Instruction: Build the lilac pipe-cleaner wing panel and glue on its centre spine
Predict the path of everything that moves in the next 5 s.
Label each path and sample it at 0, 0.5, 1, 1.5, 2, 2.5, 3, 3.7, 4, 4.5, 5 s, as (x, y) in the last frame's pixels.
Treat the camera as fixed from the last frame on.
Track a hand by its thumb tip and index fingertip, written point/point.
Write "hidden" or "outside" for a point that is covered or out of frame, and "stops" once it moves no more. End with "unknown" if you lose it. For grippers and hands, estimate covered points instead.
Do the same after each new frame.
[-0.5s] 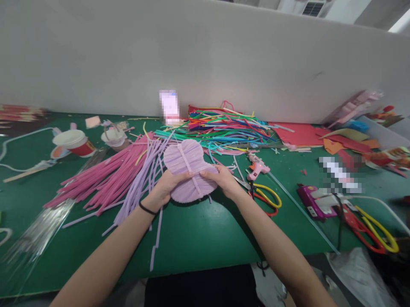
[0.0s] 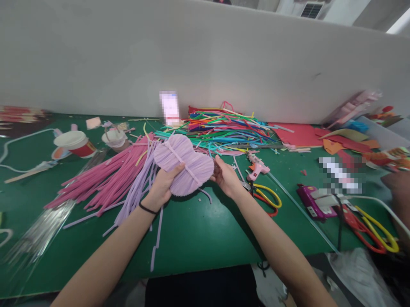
lilac pipe-cleaner wing panel: (183, 165) (181, 163) (185, 160) (192, 152) (192, 178) (190, 186) (192, 187) (188, 187) (186, 190) (194, 193) (194, 196)
pink hot glue gun: (257, 166) (257, 166) (257, 166) (257, 166) (257, 166) (257, 166) (257, 165) (264, 157) (245, 152) (239, 152) (247, 154)
left hand: (186, 165)/(183, 155) (185, 164)/(181, 154) (183, 161)/(190, 157) (176, 157)/(189, 155) (189, 169)/(189, 159) (189, 179)/(191, 171) (190, 182)/(191, 172) (186, 177)/(189, 168) (185, 175)/(188, 170) (185, 174)/(172, 156) (212, 160)/(213, 168)
right hand: (215, 156)/(208, 164) (205, 166)/(204, 167) (203, 168)/(203, 167) (208, 163)/(207, 162) (204, 166)/(207, 167) (239, 167)/(235, 169) (248, 169)/(259, 176) (252, 165)/(254, 161) (235, 159)/(236, 157) (229, 159)/(233, 163) (233, 159)/(236, 165)

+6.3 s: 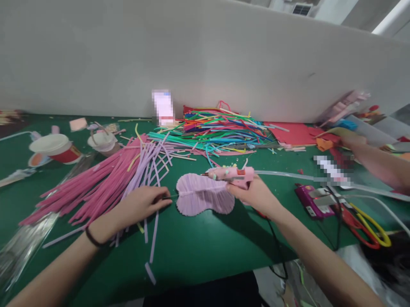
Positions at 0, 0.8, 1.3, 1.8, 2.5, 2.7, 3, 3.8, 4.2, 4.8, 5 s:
lilac pipe-cleaner wing panel: (205, 194) (196, 195) (194, 196) (195, 196) (188, 194) (186, 197) (195, 197) (199, 194) stops
pink hot glue gun: (233, 175) hidden hidden (205, 179) (231, 170) (229, 169) (218, 176) (212, 188) stops
left hand: (172, 200)/(168, 202) (164, 200)/(164, 199) (163, 201)/(164, 198) (163, 200)/(164, 199) (154, 209)/(151, 214) (154, 237)/(161, 241) (180, 243)/(182, 246) (191, 247)/(193, 232) stops

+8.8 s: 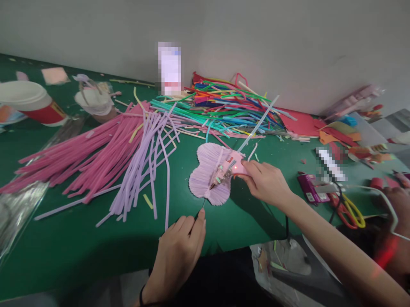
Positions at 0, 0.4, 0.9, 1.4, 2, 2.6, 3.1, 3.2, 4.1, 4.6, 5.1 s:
pink hot glue gun: (229, 167) (230, 166) (231, 164) (231, 166) (226, 171) (226, 170) (227, 170) (227, 169) (232, 162) (234, 160) (237, 157)
right hand: (240, 175)/(241, 166) (242, 172)/(242, 164) (242, 171)/(244, 162) (237, 178)/(244, 162) (236, 179)/(238, 166) (239, 176)/(239, 166) (240, 174)/(239, 165) (241, 174)/(239, 164) (243, 168)/(244, 159) (245, 166)/(245, 155) (246, 165)/(249, 153)

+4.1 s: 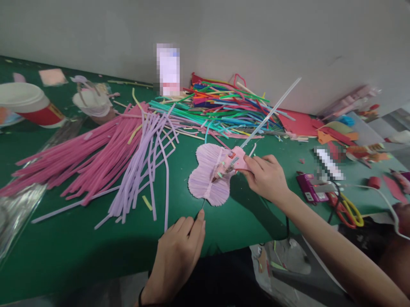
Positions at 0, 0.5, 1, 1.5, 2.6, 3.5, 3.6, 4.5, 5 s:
pink hot glue gun: (231, 163) (233, 160) (236, 157) (235, 160) (232, 162) (250, 137) (248, 139) (187, 145) (178, 149)
left hand: (202, 224)/(204, 212) (201, 224)/(203, 212) (202, 225)/(204, 212) (198, 223)/(204, 210) (197, 224)/(202, 218) (264, 158)/(254, 147) (266, 157)/(257, 150) (215, 150)/(196, 159) (204, 157)/(190, 158)
right hand: (242, 169)/(242, 159) (244, 167)/(243, 156) (244, 166)/(248, 154) (242, 169)/(246, 158) (240, 169)/(244, 158) (233, 180)/(247, 150) (238, 180)/(254, 151) (252, 167)/(249, 156) (239, 172)/(236, 163)

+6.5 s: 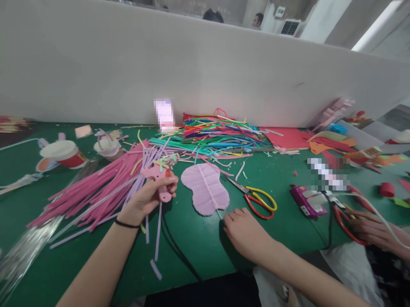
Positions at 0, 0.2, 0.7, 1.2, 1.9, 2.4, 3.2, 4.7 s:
lilac pipe-cleaner wing panel: (206, 188) (205, 202) (203, 199) (203, 199) (203, 199) (203, 199) (201, 196) (202, 196)
pink hot glue gun: (159, 175) (153, 176) (114, 187) (110, 187) (114, 187) (138, 186) stops
single lilac pipe cleaner: hidden hidden hidden (157, 167) (213, 145) (237, 155) (223, 166) (223, 166)
left hand: (178, 180)/(173, 180) (176, 176)/(162, 186) (134, 180)/(130, 185) (129, 182)/(124, 188) (135, 185)/(126, 190) (155, 188)/(144, 195) stops
right hand: (230, 227)/(228, 229) (247, 227)/(241, 229) (200, 174)/(200, 175) (156, 167)/(156, 168) (218, 149)/(208, 138) (235, 162)/(232, 156) (216, 203)/(217, 203) (219, 195)/(219, 197)

